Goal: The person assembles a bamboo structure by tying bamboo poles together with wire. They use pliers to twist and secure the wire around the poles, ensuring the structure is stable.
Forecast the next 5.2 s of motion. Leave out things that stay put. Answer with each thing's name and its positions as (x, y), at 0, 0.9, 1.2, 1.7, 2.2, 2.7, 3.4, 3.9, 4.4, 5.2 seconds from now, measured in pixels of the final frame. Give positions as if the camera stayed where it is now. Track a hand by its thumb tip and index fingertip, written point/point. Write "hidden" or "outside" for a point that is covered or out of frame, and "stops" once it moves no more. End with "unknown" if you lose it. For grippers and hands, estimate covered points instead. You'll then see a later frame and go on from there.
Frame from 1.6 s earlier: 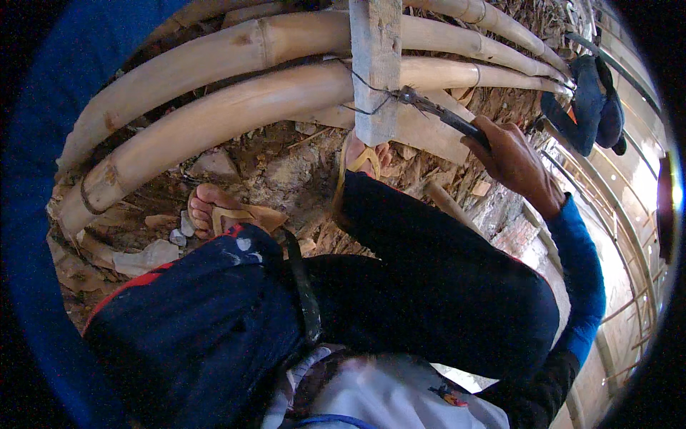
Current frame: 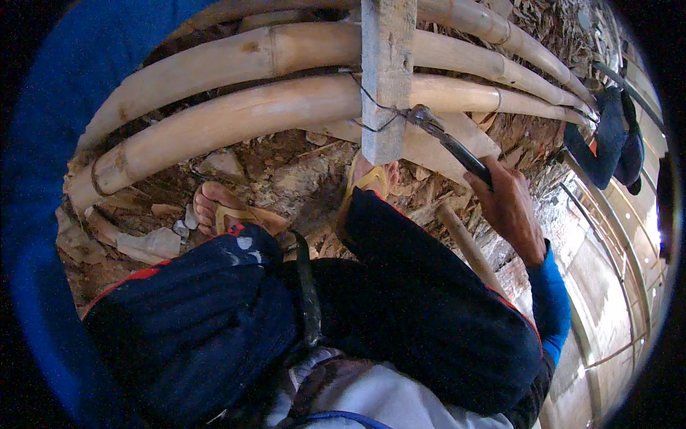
black-handled pincer pliers: (454, 147) (443, 169) (458, 156) (447, 177) (436, 171) (439, 180) (466, 147) (469, 132) (457, 151) (465, 134)
right hand: (469, 177)/(479, 173) (456, 210)/(445, 213) (481, 201)/(488, 170) (452, 210)/(455, 221) (441, 204)/(437, 212) (460, 210)/(449, 192) (503, 191)/(506, 150) (511, 166)/(515, 143) (474, 186)/(485, 185) (504, 167)/(502, 141)

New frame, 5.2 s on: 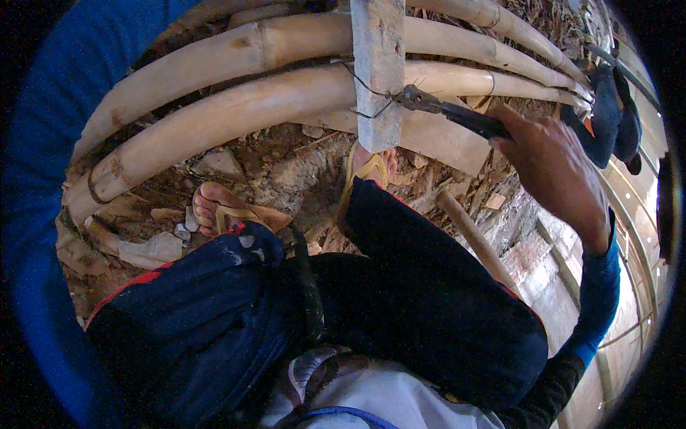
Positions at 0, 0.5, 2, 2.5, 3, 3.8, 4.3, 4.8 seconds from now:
black-handled pincer pliers: (461, 116) (461, 127) (462, 116) (450, 131) (465, 142) (461, 122) (448, 131) (460, 130)
right hand: (503, 147)/(499, 121) (474, 147)/(486, 159) (491, 151)/(499, 133) (464, 164)/(474, 164) (481, 165)/(489, 188) (500, 157)/(505, 133) (471, 166)/(478, 158) (490, 159)/(488, 148)

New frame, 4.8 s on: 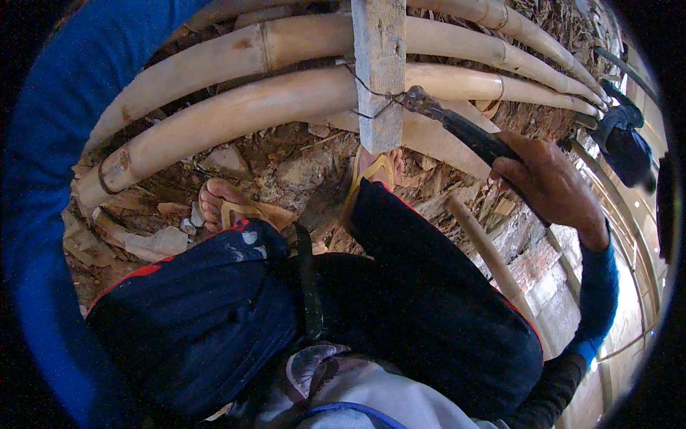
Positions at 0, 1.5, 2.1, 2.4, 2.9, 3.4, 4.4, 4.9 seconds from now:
black-handled pincer pliers: (466, 132) (462, 122) (452, 140) (447, 137) (467, 144) (457, 131) (455, 130) (463, 132)
right hand: (496, 161)/(495, 151) (495, 159)/(498, 126) (466, 169)/(475, 176) (461, 168)/(468, 175) (481, 185)/(489, 169) (489, 169)/(493, 129) (480, 162)/(475, 122) (471, 151)/(486, 161)

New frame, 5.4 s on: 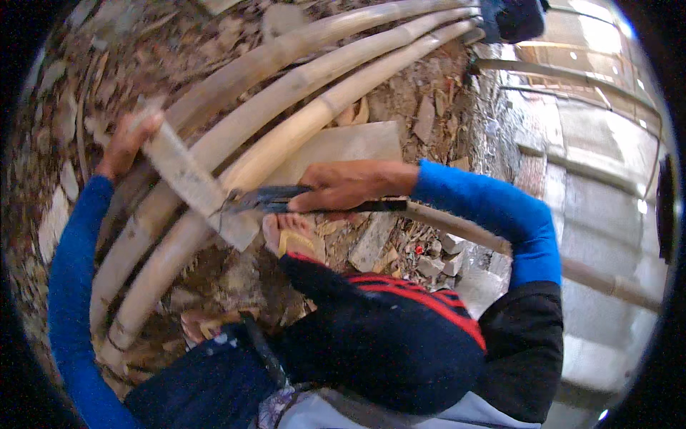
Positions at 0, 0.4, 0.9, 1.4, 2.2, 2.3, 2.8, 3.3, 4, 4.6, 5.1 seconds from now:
black-handled pincer pliers: (284, 198) (289, 218) (341, 194) (329, 195) (340, 203) stops
short pale wooden plank: (193, 180) (178, 186) (166, 188) (157, 190) (170, 175) (170, 174) (181, 185) (204, 174) hidden hidden (215, 175)
left hand: (154, 117)/(156, 121) (128, 122)/(137, 113) (119, 119)/(124, 117) (112, 119)/(118, 122) (113, 101)/(126, 108) (116, 102)/(127, 109) (123, 116)/(137, 119) (170, 89)/(158, 99) (179, 47)/(169, 62) (186, 64)/(188, 75) (161, 106)/(150, 106)
right hand: (295, 211)/(328, 217) (282, 229)/(294, 238) (334, 212)/(336, 201) (319, 218)/(334, 194) (209, 220)/(204, 186) (210, 216)/(206, 185) (235, 203)/(233, 195) (259, 207)/(257, 202) (260, 172)/(259, 173) (266, 175)/(272, 172) (264, 181)/(265, 170)

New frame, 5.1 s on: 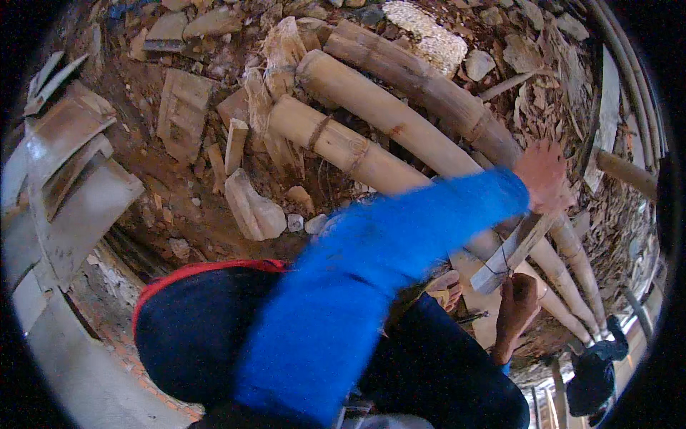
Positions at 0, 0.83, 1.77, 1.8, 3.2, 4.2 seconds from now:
short pale wooden plank: (517, 247) (525, 235) stops
left hand: (556, 189)/(550, 171) (302, 154)/(322, 110) (277, 144)/(304, 104) (278, 144)/(304, 104) (462, 264)/(463, 250) (440, 234)/(450, 220)
right hand: (507, 280)/(514, 278) (506, 302)/(513, 296) (445, 326)/(451, 333) (441, 325)/(448, 332) (455, 313)/(462, 315) (458, 241)/(464, 236)

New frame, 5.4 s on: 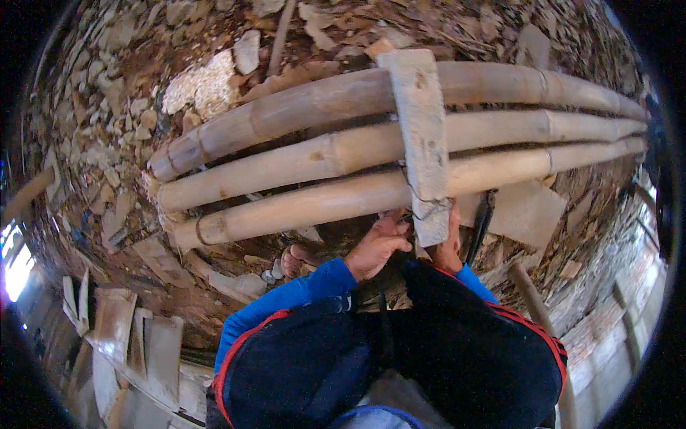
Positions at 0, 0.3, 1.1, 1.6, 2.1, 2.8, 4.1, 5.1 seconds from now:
left hand: (404, 250)/(410, 206) (416, 260)/(416, 218) (316, 396)/(295, 375) outside/(312, 428) outside/(333, 416) (231, 428)/(206, 385) unknown
right hand: (422, 216)/(428, 196) (462, 218)/(449, 205) (442, 361)/(435, 352) outside/(369, 426) outside (538, 424)/(528, 419) outside (614, 197)/(613, 199)

